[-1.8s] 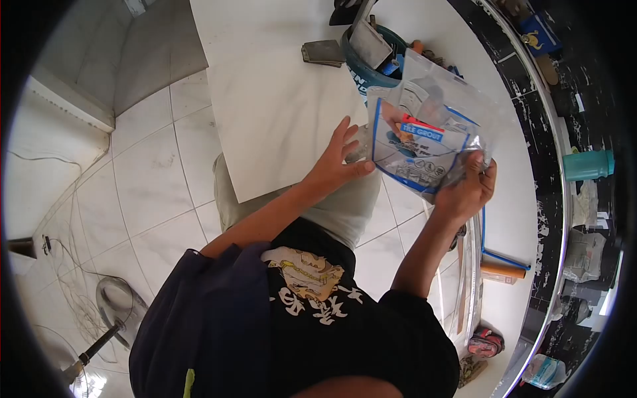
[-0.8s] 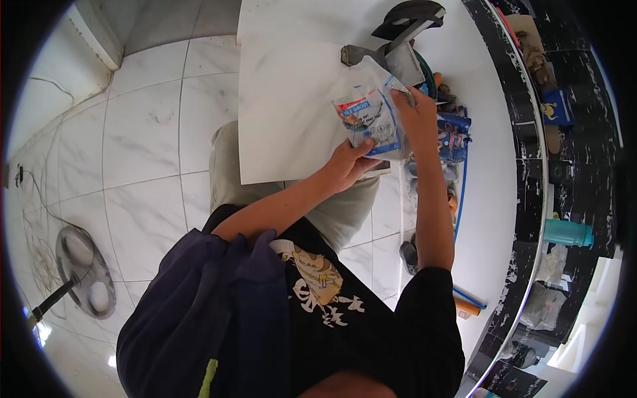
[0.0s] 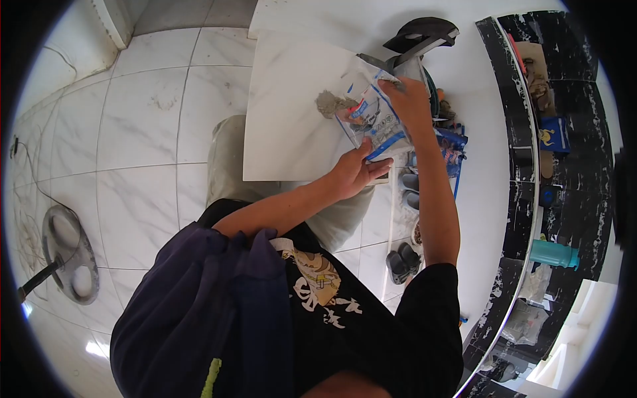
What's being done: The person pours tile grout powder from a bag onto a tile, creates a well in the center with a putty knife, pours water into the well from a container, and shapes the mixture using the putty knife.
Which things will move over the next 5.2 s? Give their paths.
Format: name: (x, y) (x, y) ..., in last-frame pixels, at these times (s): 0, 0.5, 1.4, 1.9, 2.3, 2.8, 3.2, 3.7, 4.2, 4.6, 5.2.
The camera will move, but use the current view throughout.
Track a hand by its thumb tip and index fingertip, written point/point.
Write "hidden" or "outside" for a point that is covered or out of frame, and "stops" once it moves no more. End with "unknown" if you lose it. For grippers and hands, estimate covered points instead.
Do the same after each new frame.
clear plastic tile grout bag: (372, 114) (376, 111) (383, 111) (387, 114) (388, 115) (389, 114) (386, 113) (391, 114) stops
left hand: (370, 138)/(381, 143) (368, 132)/(383, 137) (377, 133)/(389, 136) (378, 135)/(389, 140) (371, 132)/(388, 139) (374, 131)/(389, 139) (374, 133)/(387, 138) (365, 124)/(386, 134) (367, 123)/(382, 124) stops
right hand: (383, 80)/(388, 85) (387, 80)/(392, 85) (397, 81)/(401, 85) (399, 84)/(405, 89) (403, 86)/(410, 89) (407, 88)/(412, 91) (405, 86)/(410, 87) (412, 90)/(416, 90) (418, 86)/(421, 89) (412, 88)/(413, 91) (412, 86)/(416, 88)

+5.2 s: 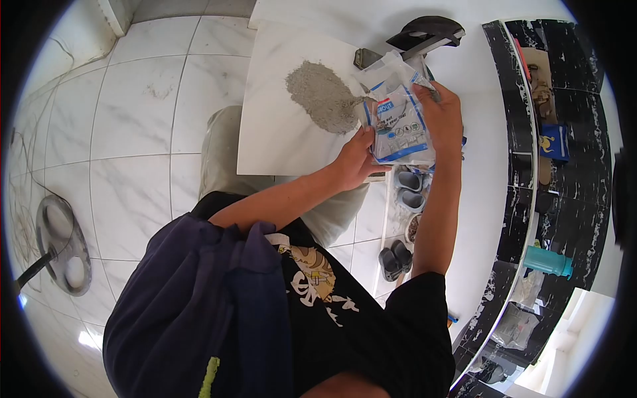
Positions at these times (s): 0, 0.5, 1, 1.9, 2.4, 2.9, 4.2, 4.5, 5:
left hand: (369, 122)/(385, 125) (371, 123)/(387, 127) (375, 124)/(394, 130) (371, 125)/(393, 128) (370, 118)/(386, 122) (364, 114)/(387, 117) (376, 120)/(393, 123) (381, 115)/(394, 118) (373, 115)/(393, 119)

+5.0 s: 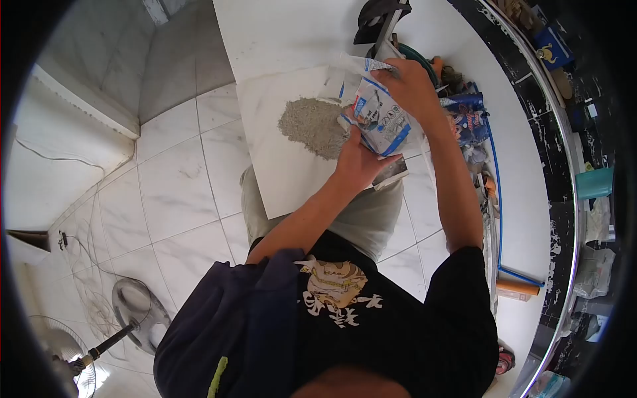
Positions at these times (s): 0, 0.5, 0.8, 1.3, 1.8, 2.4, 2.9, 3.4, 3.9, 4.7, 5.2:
clear plastic tile grout bag: (375, 109) (385, 103) (398, 108) (386, 107) (403, 103) (392, 97) (546, 215) (598, 265) (598, 253) stops
teal water bottle: (594, 183) (594, 183) (594, 183) (594, 183) (594, 183) (594, 183) (594, 183) (594, 183) (594, 183) (594, 155) (594, 149)
left hand: (355, 122)/(378, 116) (355, 116)/(377, 113) (363, 116)/(379, 116) (351, 122)/(376, 112) (356, 108)/(368, 107) (356, 81)/(363, 78) (451, 129)/(448, 122) (267, 76)/(275, 70) (215, 105)/(222, 97) (198, 152)/(195, 140) (240, 244)/(233, 234)
right hand: (374, 73)/(379, 70) (395, 73)/(400, 71) (403, 79)/(408, 75) (382, 76)/(379, 71) (424, 83)/(423, 77) (441, 105)/(436, 97) (588, 253)/(587, 242) unknown

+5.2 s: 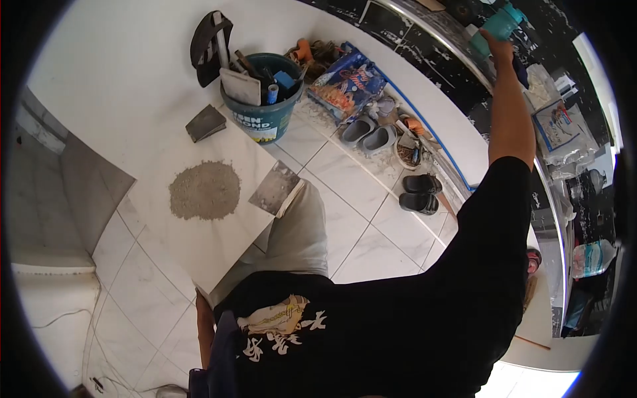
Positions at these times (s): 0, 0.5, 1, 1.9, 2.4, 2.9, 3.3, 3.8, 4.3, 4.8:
wide putty knife with pale handle: (276, 189) (276, 189) (284, 176) (220, 173) (200, 171) (175, 180) (178, 210) (205, 200) (200, 182) (180, 179)
left hand: (208, 320)/(201, 313) (203, 286)/(195, 280) (185, 265)/(176, 256) (193, 258)/(191, 247) stops
right hand: (479, 29)/(496, 39) (364, 116)/(370, 102) (298, 174)/(305, 171) (225, 159)/(233, 162) (208, 171)/(224, 170) (184, 184)/(196, 175) (190, 202)/(187, 193) (219, 185)/(215, 186) (212, 177)/(226, 166) (185, 166)/(180, 162)

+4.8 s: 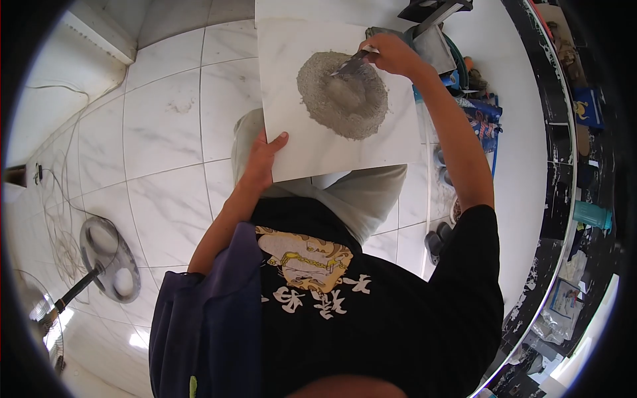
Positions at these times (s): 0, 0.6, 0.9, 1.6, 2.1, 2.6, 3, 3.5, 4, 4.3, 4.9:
wide putty knife with pale handle: (353, 63) (351, 47) (346, 49) (350, 84) (362, 80) (369, 82) (360, 75) (355, 51) (328, 75) (349, 93) (372, 83)
right hand: (363, 58)/(362, 50) (356, 61)/(366, 63) (355, 62)/(366, 63) (369, 88)/(361, 81) (368, 90)/(381, 95) (377, 87)/(386, 85) (374, 74)/(377, 68) (361, 60)/(373, 61) (348, 79)/(353, 75) (359, 91)/(360, 81) (380, 97)/(390, 98)

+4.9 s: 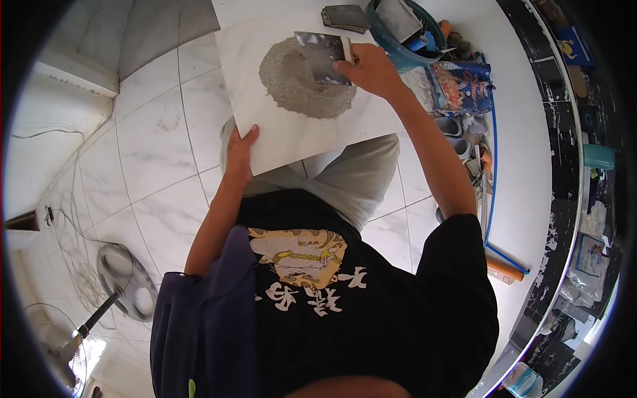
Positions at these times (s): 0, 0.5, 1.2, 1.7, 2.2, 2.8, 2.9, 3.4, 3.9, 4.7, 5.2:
wide putty knife with pale handle: (324, 57) (307, 38) (341, 35) (394, 121) (391, 123) (391, 123) (391, 123) (391, 123) (391, 123) (391, 123) hidden
left hand: (258, 125)/(258, 114) (258, 126)/(257, 116) (259, 125)/(258, 115) (259, 126)/(253, 116) (257, 126)/(234, 124) (245, 387)/(262, 353) outside outside outside outside outside
right hand: (337, 68)/(349, 67) (323, 36)/(321, 25) (357, 34)/(365, 30) (396, 124)/(420, 120) (434, 205)/(441, 204) outside outside outside outside outside outside

